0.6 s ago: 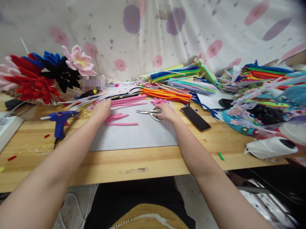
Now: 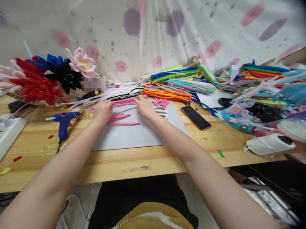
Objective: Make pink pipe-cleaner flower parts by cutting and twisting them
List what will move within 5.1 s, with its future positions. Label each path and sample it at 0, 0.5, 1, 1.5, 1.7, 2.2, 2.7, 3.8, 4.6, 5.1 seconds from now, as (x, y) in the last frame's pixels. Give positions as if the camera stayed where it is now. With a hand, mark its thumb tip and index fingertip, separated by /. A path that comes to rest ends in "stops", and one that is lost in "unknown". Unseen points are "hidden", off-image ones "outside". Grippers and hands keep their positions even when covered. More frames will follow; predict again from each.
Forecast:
white-handled scissors: (157, 112) (157, 112) (157, 112) (157, 112) (157, 112) (157, 112) (152, 113) (148, 112) stops
pink pipe cleaner: (124, 104) (123, 98) (125, 88) (129, 94) (129, 96) (136, 110) (131, 113) (125, 109) (135, 113) (136, 113)
left hand: (112, 105)/(114, 106) (109, 107)/(113, 107) (122, 107)/(124, 108) (130, 114)/(132, 114) (129, 114)/(131, 115) (130, 119)/(129, 122) (122, 120)/(124, 122) (118, 119)/(119, 120) (128, 121)/(129, 121) (129, 121)/(131, 122)
right hand: (137, 107)/(132, 99) (135, 98)/(134, 100) (130, 95)/(132, 97) (129, 104)/(133, 107) (128, 106)/(132, 108) (141, 103)/(145, 105) (151, 106)/(150, 106) (153, 102)/(144, 116) (152, 104)/(142, 114) (151, 105)/(146, 112)

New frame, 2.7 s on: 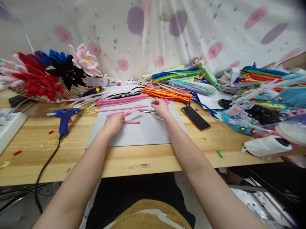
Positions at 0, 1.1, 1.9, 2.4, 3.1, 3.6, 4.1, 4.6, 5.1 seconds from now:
white-handled scissors: (153, 112) (149, 111) (149, 110) (149, 110) (154, 109) (155, 109) (155, 109) (159, 113) (159, 113)
pink pipe cleaner: (131, 111) (126, 107) (136, 111) (137, 112) (125, 114) (129, 118) (129, 118) (129, 118) hidden
pink pipe cleaner: (120, 109) (120, 109) (120, 109) (120, 109) (120, 109) (124, 109) (123, 103) (127, 90) (129, 93)
left hand: (123, 118)/(124, 120) (118, 117)/(119, 118) (128, 119)/(129, 119) (130, 120)/(131, 121) (121, 116)/(121, 116) (110, 110)/(109, 109) (101, 106)/(103, 105) (113, 103)/(117, 107) (130, 111)/(133, 110)
right hand: (151, 106)/(150, 105) (154, 101)/(144, 114) (153, 103)/(143, 112) (152, 104)/(147, 111) (152, 112)/(155, 112) (156, 112)/(159, 110) (153, 108)/(155, 99) (136, 97)/(139, 102) (130, 106)/(132, 109)

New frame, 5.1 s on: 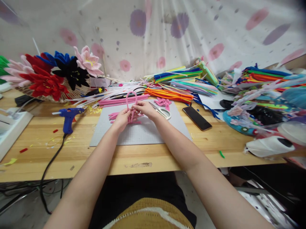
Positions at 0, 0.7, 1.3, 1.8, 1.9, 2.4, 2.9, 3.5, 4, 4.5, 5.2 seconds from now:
white-handled scissors: (161, 111) (161, 111) (161, 111) (159, 111) (157, 111) (153, 112) (150, 113) (151, 111) (152, 111) (159, 109) (159, 109)
pink pipe cleaner: (131, 92) (135, 99) (135, 111) (129, 111) (129, 111) (123, 107) (135, 111) (138, 113) (140, 112) (123, 108) hidden
bunch of short pink pipe-cleaner pieces: (116, 116) (116, 116) (116, 116) (116, 116) (116, 116) (116, 116) (116, 116) (116, 116) (116, 116) (116, 116) (127, 116)
right hand: (132, 106)/(133, 109) (133, 104)/(136, 106) (139, 102)/(143, 106) (159, 114)/(161, 113) (159, 114)/(161, 113) (151, 103)/(146, 114) (151, 104)/(142, 117) (152, 103)/(143, 115) (151, 103)/(147, 114) (152, 108)/(154, 108) (156, 111)/(158, 110)

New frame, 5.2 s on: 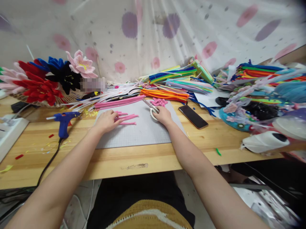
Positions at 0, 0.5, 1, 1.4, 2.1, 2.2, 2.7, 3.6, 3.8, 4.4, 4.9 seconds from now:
bunch of short pink pipe-cleaner pieces: (122, 118) (122, 111) stops
pink pipe cleaner: hidden hidden hidden hidden (117, 94) (116, 93) (114, 92) (128, 119) (128, 115) (128, 95) (127, 96)
pink pipe cleaner: hidden hidden hidden hidden (118, 93) (117, 93) (115, 91) (125, 120) stops
pink pipe cleaner: hidden hidden hidden hidden (117, 95) (116, 95) (114, 93) (125, 121) (109, 125) stops
left hand: (123, 121)/(119, 117) (117, 113)/(117, 113) (122, 105)/(120, 106) (119, 104)/(118, 102) (113, 95)/(113, 93) (111, 95)/(112, 93) (107, 91)/(108, 89) (121, 120)/(121, 118) (115, 115)/(116, 116) (128, 113)/(132, 114) (129, 114)/(132, 115)
right hand: (153, 112)/(155, 110) (152, 112)/(154, 111) (152, 111)/(155, 110) (152, 112)/(155, 110) (153, 113)/(157, 110) (153, 113)/(156, 111) (154, 114)/(157, 111) (139, 117)/(140, 118) (142, 109)/(143, 110) (131, 106)/(134, 109) (127, 111)/(131, 113)

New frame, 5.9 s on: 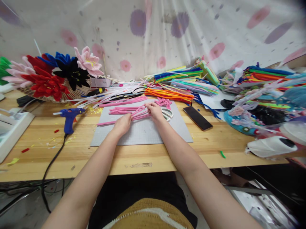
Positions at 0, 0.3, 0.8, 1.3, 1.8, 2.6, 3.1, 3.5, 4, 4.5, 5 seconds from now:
white-handled scissors: (165, 113) (159, 112) (160, 111) (167, 103) (150, 112) (152, 109) (152, 110) (160, 105) (166, 107) (163, 111) (168, 113)
pink pipe cleaner: (138, 111) (132, 109) (129, 111) (129, 111) (134, 108) (140, 111) (141, 111) (126, 106) (129, 105) hidden hidden
pink pipe cleaner: (136, 117) (136, 117) (136, 117) (136, 117) (136, 117) (136, 117) (136, 117) (136, 117) (136, 116) (136, 113) (140, 108)
left hand: (131, 117)/(132, 120) (124, 116)/(125, 119) (123, 117)/(122, 119) (123, 117)/(122, 119) (127, 116)/(127, 118) (133, 118)/(133, 119) (133, 118)/(134, 119) (120, 107)/(121, 107) (126, 116)/(126, 116) (126, 115)/(126, 117) (131, 110)/(130, 110)
right hand: (143, 102)/(147, 106) (157, 110)/(158, 109) (165, 117)/(166, 115) (165, 101)/(162, 105) (153, 105)/(142, 117) (157, 102)/(145, 111) (150, 108)/(149, 112) (158, 102)/(156, 109) (160, 109)/(163, 110) (164, 116)/(166, 113) (143, 110)/(143, 109)

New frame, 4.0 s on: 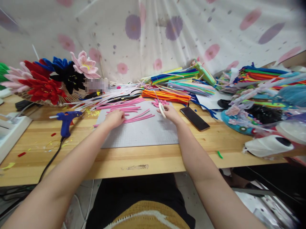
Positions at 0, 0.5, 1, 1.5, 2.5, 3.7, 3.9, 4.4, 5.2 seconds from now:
white-handled scissors: (161, 108) (159, 113) (163, 114) (163, 114) (163, 114) (161, 107) (158, 108) (137, 117) (137, 113)
pink pipe cleaner: (130, 118) (129, 115) (133, 111) (131, 94) (131, 104) (120, 111) (120, 111) (120, 112) (125, 111)
left hand: (123, 118)/(123, 118) (123, 117)/(123, 119) (128, 112)/(127, 112) unknown
right hand: (157, 111)/(160, 111) (161, 117)/(164, 115) (140, 112)/(140, 111) (141, 100)/(142, 103) (133, 108)/(136, 109) (162, 111)/(164, 106) (156, 109)/(160, 108) (139, 107)/(133, 123) (143, 104)/(131, 117)

